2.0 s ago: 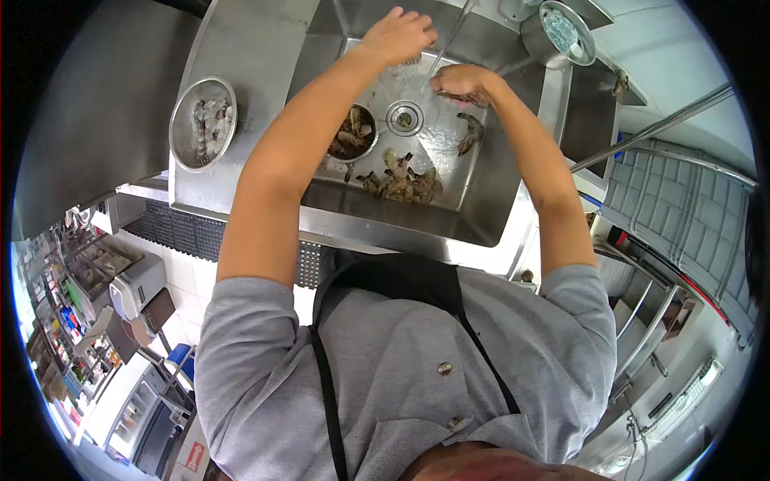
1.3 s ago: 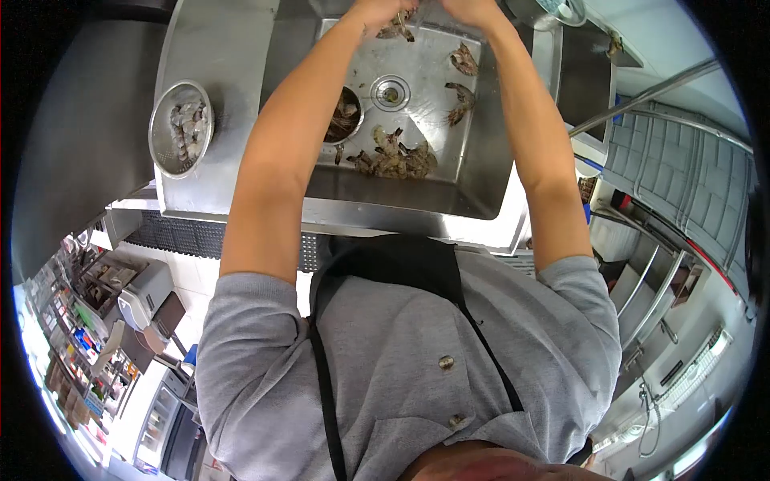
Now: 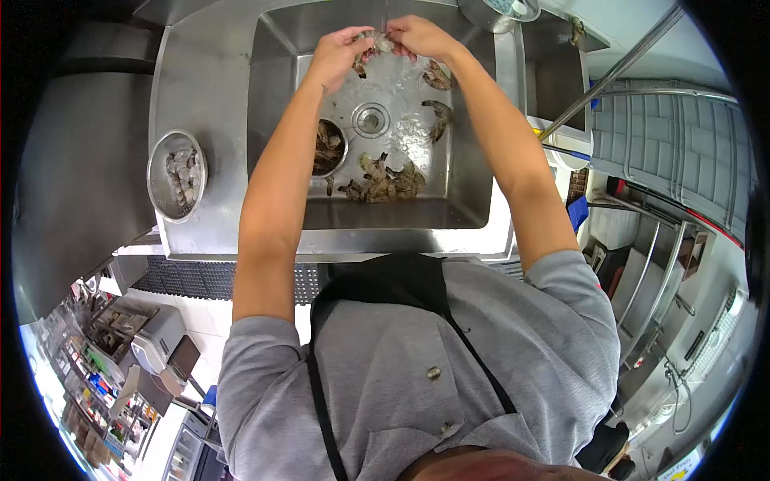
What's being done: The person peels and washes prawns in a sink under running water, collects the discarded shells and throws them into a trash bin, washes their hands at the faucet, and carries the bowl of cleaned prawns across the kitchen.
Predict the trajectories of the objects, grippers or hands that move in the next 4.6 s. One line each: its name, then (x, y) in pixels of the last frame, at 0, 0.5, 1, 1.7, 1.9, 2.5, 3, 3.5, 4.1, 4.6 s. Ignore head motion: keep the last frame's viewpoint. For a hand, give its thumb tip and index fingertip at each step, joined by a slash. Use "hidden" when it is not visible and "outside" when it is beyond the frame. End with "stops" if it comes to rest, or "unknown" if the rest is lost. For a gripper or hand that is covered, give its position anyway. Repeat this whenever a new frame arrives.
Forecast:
raw grey prawn: (378, 46) (367, 46) (371, 56) (375, 54) (384, 52) (375, 57) (372, 53) (374, 34) (369, 29) (363, 59)
left hand: (373, 41)/(377, 35) (375, 43)/(376, 40) (372, 46)/(372, 42) (376, 45)/(378, 41) (379, 47)/(379, 42) (367, 31)/(375, 37) (367, 25)/(374, 32) (372, 35)/(368, 29) (373, 39)/(365, 37) (362, 62)/(351, 60)
right hand: (392, 43)/(386, 43) (379, 43)/(380, 39) (382, 50)/(383, 46) (384, 46)/(384, 41) (394, 46)/(391, 43) (383, 46)/(387, 40) (380, 40)/(382, 35) (384, 30)/(387, 31) (378, 30)/(381, 22) (406, 39)/(411, 39)

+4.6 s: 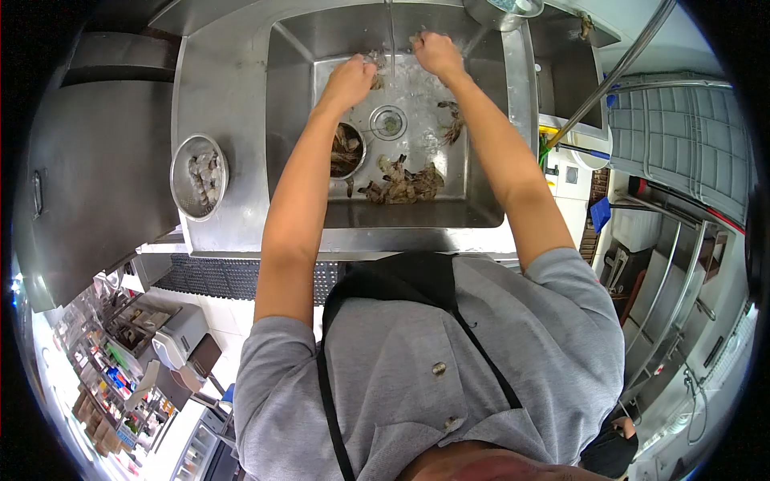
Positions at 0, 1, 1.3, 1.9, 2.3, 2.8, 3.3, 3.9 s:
raw grey prawn: (373, 63) (402, 39) (320, 79) (194, 184) hidden hidden hidden hidden
raw grey prawn: (450, 107) (450, 107) (450, 107) (430, 69) (376, 69) (289, 146) (308, 161) (310, 114)
left hand: (371, 66)/(361, 65) (402, 17)/(401, 19) (365, 23)/(362, 28) (172, 177)/(180, 168) (201, 161)/(199, 160) (377, 66)/(382, 70) (369, 91)/(373, 91) (346, 91)/(352, 78)
right hand: (413, 41)/(419, 42) (424, 133)/(422, 128) (457, 86)/(460, 88) (443, 81)/(453, 76) (396, 65)/(403, 59) (379, 79)/(378, 69) (376, 102)/(380, 88) (392, 136)/(403, 142)

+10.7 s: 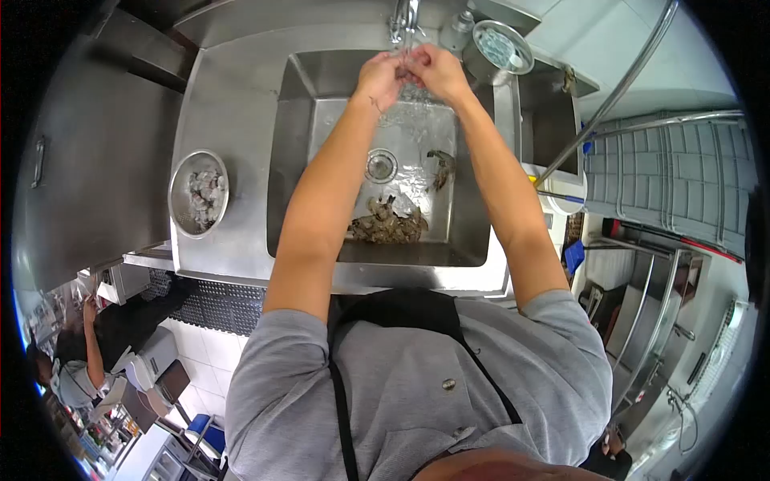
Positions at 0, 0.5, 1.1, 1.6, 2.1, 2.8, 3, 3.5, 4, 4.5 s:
raw grey prawn: (403, 70) (386, 86) (374, 84) (273, 137) (192, 201) hidden hidden hidden hidden hidden
raw grey prawn: (444, 167) (444, 167) (444, 167) (444, 167) (432, 163) (379, 126) (381, 137) (370, 140) (287, 137) (405, 99)
left hand: (408, 54)/(412, 51) (390, 62)/(394, 63) (378, 63)/(380, 65) (379, 63)/(377, 62) (169, 191)/(165, 192) (383, 114)/(380, 106) (386, 128)/(385, 127) (363, 140)/(361, 136) (287, 128)/(285, 125) (400, 79)/(405, 80)
right hand: (412, 63)/(410, 62) (399, 69)/(394, 72) (403, 75)/(405, 74) (441, 133)/(440, 133) (435, 161)/(442, 167) (382, 126)/(378, 117) (387, 135)/(391, 127) (369, 140)/(383, 141) (345, 146)/(346, 133) (400, 81)/(392, 75)

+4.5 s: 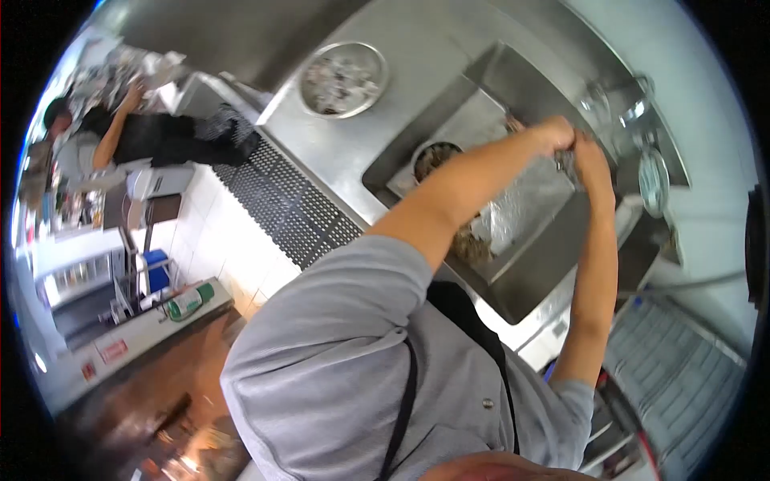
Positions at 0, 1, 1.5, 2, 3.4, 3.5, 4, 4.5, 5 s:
raw grey prawn: (564, 156) (537, 138) (544, 148) (535, 133) (555, 127) (553, 124) (555, 130) (569, 148) (604, 170)
left hand: (571, 138)/(572, 141) (556, 126)/(556, 127) (562, 132)/(563, 134) (562, 119)/(561, 128) (570, 134)/(569, 131) (567, 131)/(569, 131) (549, 137)/(547, 133) (535, 136)/(530, 129) (590, 125)/(589, 124)
right hand: (576, 142)/(573, 132) (561, 136)/(559, 129) (569, 142)/(567, 143) (563, 136)/(567, 133) (582, 130)/(581, 135) (577, 134)/(571, 142) (567, 138)/(566, 135) (574, 170)/(574, 170) (583, 124)/(579, 125)

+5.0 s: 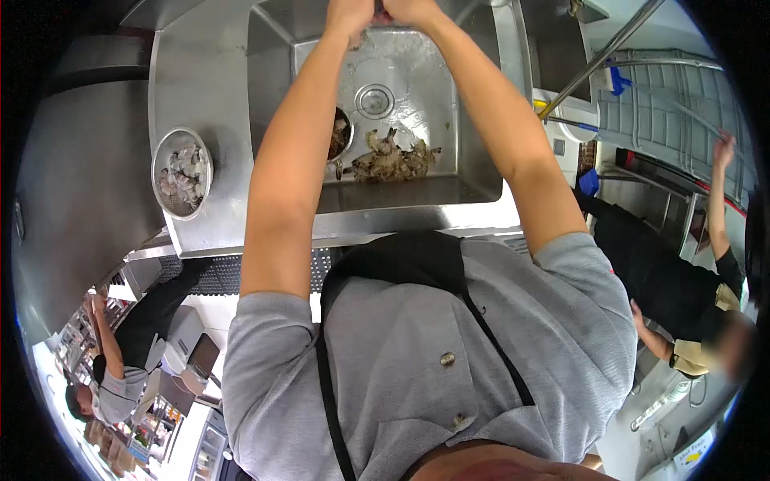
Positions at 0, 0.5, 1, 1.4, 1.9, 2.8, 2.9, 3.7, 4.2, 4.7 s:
raw grey prawn: (377, 14) (318, 40) (178, 165) hidden hidden hidden hidden hidden hidden hidden
pinkish-brown raw prawn: (357, 40) (357, 40) (357, 40) (352, 44) (371, 61) (327, 111) (328, 111) (278, 128) (363, 40) (385, 12)
left hand: outside (310, 8)/(316, 13) (155, 160)/(162, 158) (178, 200)/(168, 198) (311, 113)/(307, 106) (312, 105)/(321, 104) (315, 108)/(323, 105) (275, 141)/(271, 128) (356, 26)/(354, 21) (369, 7)/(375, 8)
right hand: outside (343, 26)/(340, 34) (369, 37)/(373, 40) (352, 39)/(359, 36) (355, 64)/(365, 53) (328, 108)/(318, 98) (325, 108)/(321, 97) (324, 120)/(349, 127) outside (372, 6)/(369, 4)

